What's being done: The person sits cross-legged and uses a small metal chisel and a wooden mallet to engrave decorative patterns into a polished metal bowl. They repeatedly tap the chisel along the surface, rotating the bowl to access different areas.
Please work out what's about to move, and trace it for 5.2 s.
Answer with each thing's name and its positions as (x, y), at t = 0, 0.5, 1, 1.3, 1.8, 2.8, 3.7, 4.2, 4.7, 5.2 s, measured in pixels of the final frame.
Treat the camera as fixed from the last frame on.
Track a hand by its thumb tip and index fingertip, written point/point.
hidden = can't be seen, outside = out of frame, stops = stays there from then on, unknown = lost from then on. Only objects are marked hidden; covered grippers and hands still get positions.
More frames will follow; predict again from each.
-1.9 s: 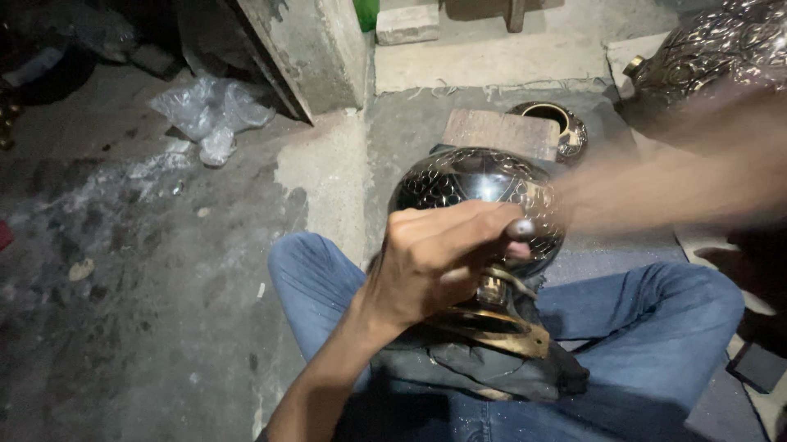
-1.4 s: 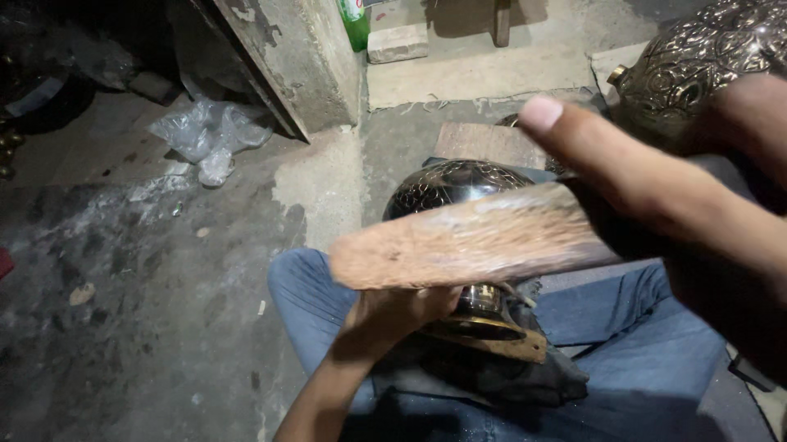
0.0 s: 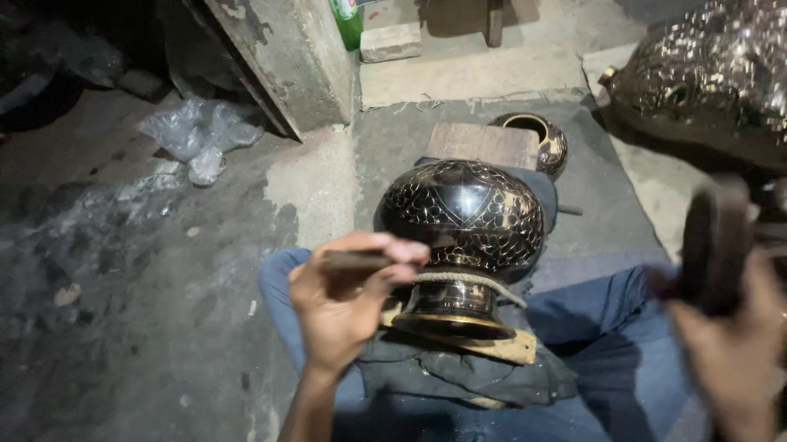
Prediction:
small metal chisel: (366, 260) (359, 327) (394, 321) (390, 324) (343, 269) (451, 153) (474, 164) (454, 162) (428, 176) (424, 168)
flat wooden mallet: (714, 252) (650, 333) (567, 327) (577, 299) (754, 307) (683, 132) (545, 128) (522, 41) (426, 91) (453, 39)
left hand: (395, 269)/(391, 242) (383, 333)/(371, 312) (414, 327)/(409, 314) (410, 329)/(406, 316) (374, 282)/(362, 266) (463, 174)/(466, 155) (468, 189)/(479, 185) (454, 184)/(462, 173) (433, 192)/(440, 182) (440, 186)/(442, 175)
right hand: (666, 299)/(702, 270) (579, 370)/(602, 331) (541, 345)/(563, 297) (522, 334)/(544, 304) (693, 294)/(727, 292) (635, 158)/(672, 116) (583, 114)/(540, 105) (553, 102)/(521, 15) (475, 113)/(411, 79) (466, 94)/(427, 13)

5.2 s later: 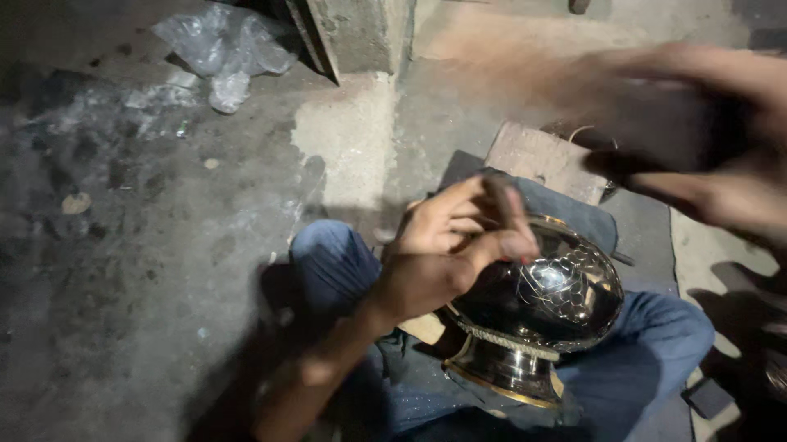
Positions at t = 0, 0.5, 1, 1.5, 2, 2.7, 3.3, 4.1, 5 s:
small metal chisel: (505, 209) (599, 232) (627, 271) (617, 295) (604, 295) (539, 230) (473, 226) (532, 229) (592, 250)
flat wooden mallet: (596, 98) (748, 173) (755, 189) (762, 206) (768, 223) (626, 190) (440, 159) (722, 136) (711, 194)
left hand: (519, 235)/(522, 221) (568, 260)/(600, 226) (566, 258)/(644, 251) (559, 272)/(637, 283) (532, 261)/(606, 259) (519, 240)/(534, 237) (488, 234)/(488, 236) (529, 254)/(536, 237) (564, 266)/(607, 230)
right hand: (587, 162)/(576, 55) (694, 262)/(710, 225) (699, 283)/(729, 240) (699, 315)/(746, 272) (685, 313)/(740, 265) (627, 204)/(626, 138) (571, 148)/(464, 131) (639, 202)/(655, 116) (672, 235)/(706, 169)

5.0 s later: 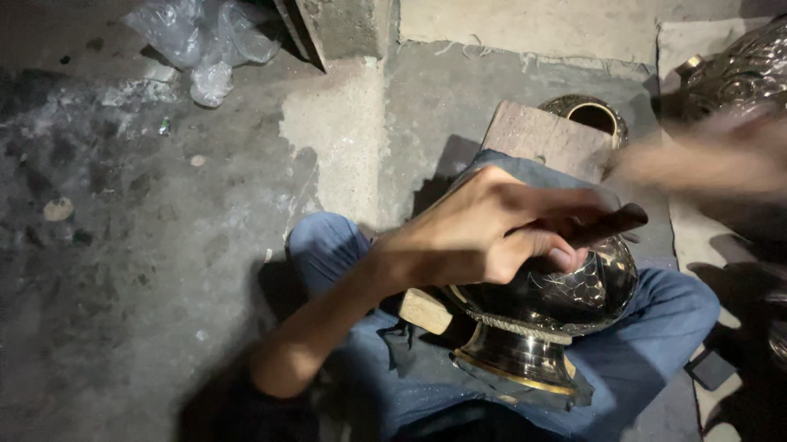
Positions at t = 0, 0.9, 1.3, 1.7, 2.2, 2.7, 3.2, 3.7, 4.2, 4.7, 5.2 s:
small metal chisel: (603, 228) (597, 277) (577, 299) (568, 260) (541, 217) (473, 214) (457, 230) (481, 214) (588, 236) (592, 251) (591, 277)
flat wooden mallet: (713, 166) (724, 296) (711, 330) (699, 270) (717, 55) (482, 149) (403, 172) (705, 117) (785, 169) outside (717, 271)
left hand: (573, 247)/(617, 207) (562, 258)/(624, 271) (552, 262)/(601, 282) (529, 246)/(594, 235) (519, 237)/(540, 217) (483, 216)/(490, 217) (481, 228)/(472, 227) (501, 238)/(503, 214) (556, 249)/(592, 220) (554, 267)/(588, 253) (549, 273)/(590, 245)
right hand: (675, 210)/(707, 141) (726, 298)/outside (725, 308)/outside (723, 272)/outside (679, 155)/(754, 45) (572, 133)/(489, 107) (469, 138)/(387, 138) (658, 191)/(677, 78) (696, 266)/(706, 184) (676, 260)/(675, 169) (706, 315)/(686, 266)

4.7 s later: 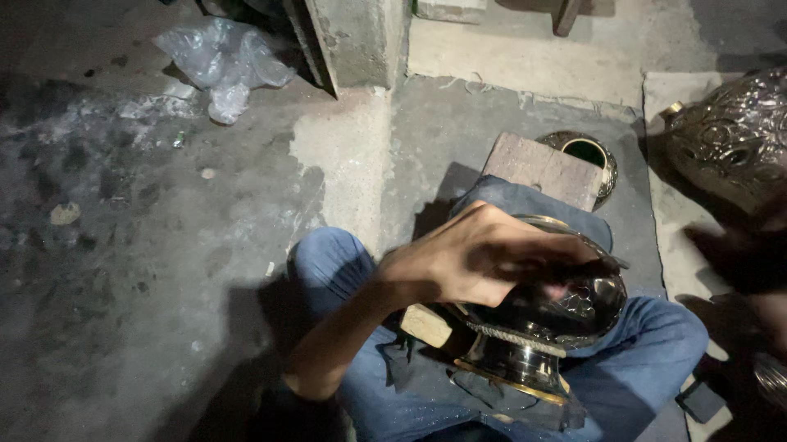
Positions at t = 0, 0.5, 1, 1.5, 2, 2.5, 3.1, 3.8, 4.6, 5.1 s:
small metal chisel: (584, 271) (584, 295) (557, 318) (573, 307) (560, 276) (520, 240) (463, 243) (452, 258) (455, 273) (446, 269)
flat wooden mallet: (762, 246) (701, 298) (673, 349) (751, 331) (768, 269) (611, 147) (426, 39) (369, 172) (426, 235) (358, 203)
left hand: (549, 286)/(581, 274) (544, 289)/(583, 267) (518, 300)/(580, 307) (534, 281)/(574, 296) (506, 280)/(564, 257) (500, 253)/(520, 252) (477, 249)/(479, 249) (473, 267)/(464, 259) (478, 271)/(465, 276) (469, 271)/(456, 268)
right hand: (663, 286)/(660, 201) (692, 341)/(673, 292) (693, 327)/(726, 297) (684, 326)/(700, 291) (682, 304)/(682, 228) (638, 197)/(602, 99) (480, 128)/(445, 2) (430, 181)/(322, 117) (454, 187)/(418, 177) (486, 162)/(379, 128)

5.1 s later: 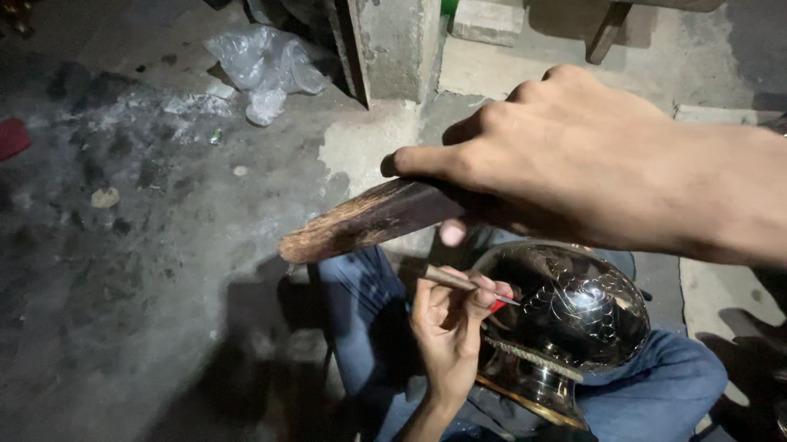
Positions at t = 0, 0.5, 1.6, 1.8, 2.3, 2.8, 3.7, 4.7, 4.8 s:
small metal chisel: (465, 284) (468, 285) (571, 292) (571, 295) (549, 284) (495, 266) (461, 283) (538, 246) (524, 245)
flat wooden mallet: (387, 214) (397, 240) (627, 261) (662, 264) (700, 191) (506, 162) (462, 237) (560, 176) (529, 131)
left hand: (487, 288)/(475, 284) (493, 290)/(480, 284) (546, 299)/(582, 277) (532, 304)/(565, 291) (538, 302)/(558, 269) (505, 279)/(509, 284) (473, 291)/(467, 280) (539, 250)/(553, 256) (530, 254)/(539, 259)
right hand: (515, 185)/(414, 144) (489, 209)/(486, 201) (646, 273)/(674, 180) (672, 297)/(699, 217) (625, 246)/(635, 158) (599, 199)/(518, 163) (563, 192)/(477, 175) (631, 176)/(569, 127) (585, 167)/(519, 95)

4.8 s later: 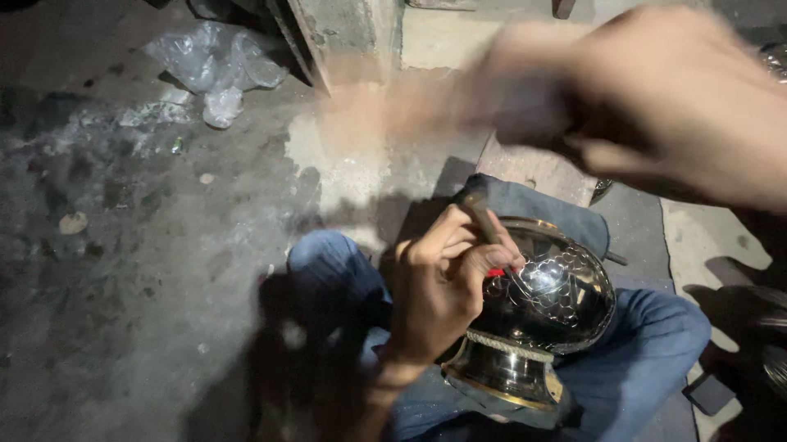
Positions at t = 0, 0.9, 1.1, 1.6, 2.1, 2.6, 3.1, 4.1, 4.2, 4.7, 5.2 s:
small metal chisel: (487, 228) (506, 241) (526, 236) (577, 261) (587, 303) (483, 251) (469, 266) (495, 258) (507, 254) (558, 260) (577, 279)
flat wooden mallet: (473, 108) (532, 186) (579, 162) (669, 202) (705, 318) (780, 270) (541, 152) (447, 212) (501, 212) (712, 142) (680, 255)
left hand: (495, 238)/(504, 242) (515, 254)/(491, 226) (529, 245)/(535, 243) (548, 258)/(589, 250) (549, 282)/(616, 295) (495, 263)/(501, 258) (496, 272)/(488, 275) (510, 270)/(515, 279) (510, 266)/(516, 280) (548, 284)/(550, 271) (535, 285)/(545, 280)
right hand: (537, 140)/(458, 70) (637, 158)/(546, 107) (632, 171)/(577, 128) (661, 235)/(654, 186) (695, 314)/(710, 254) (729, 275)/(754, 232) (609, 153)/(549, 75) (589, 158)/(492, 149) (635, 186)/(547, 158) (651, 185)/(631, 135) (681, 284)/(680, 211)

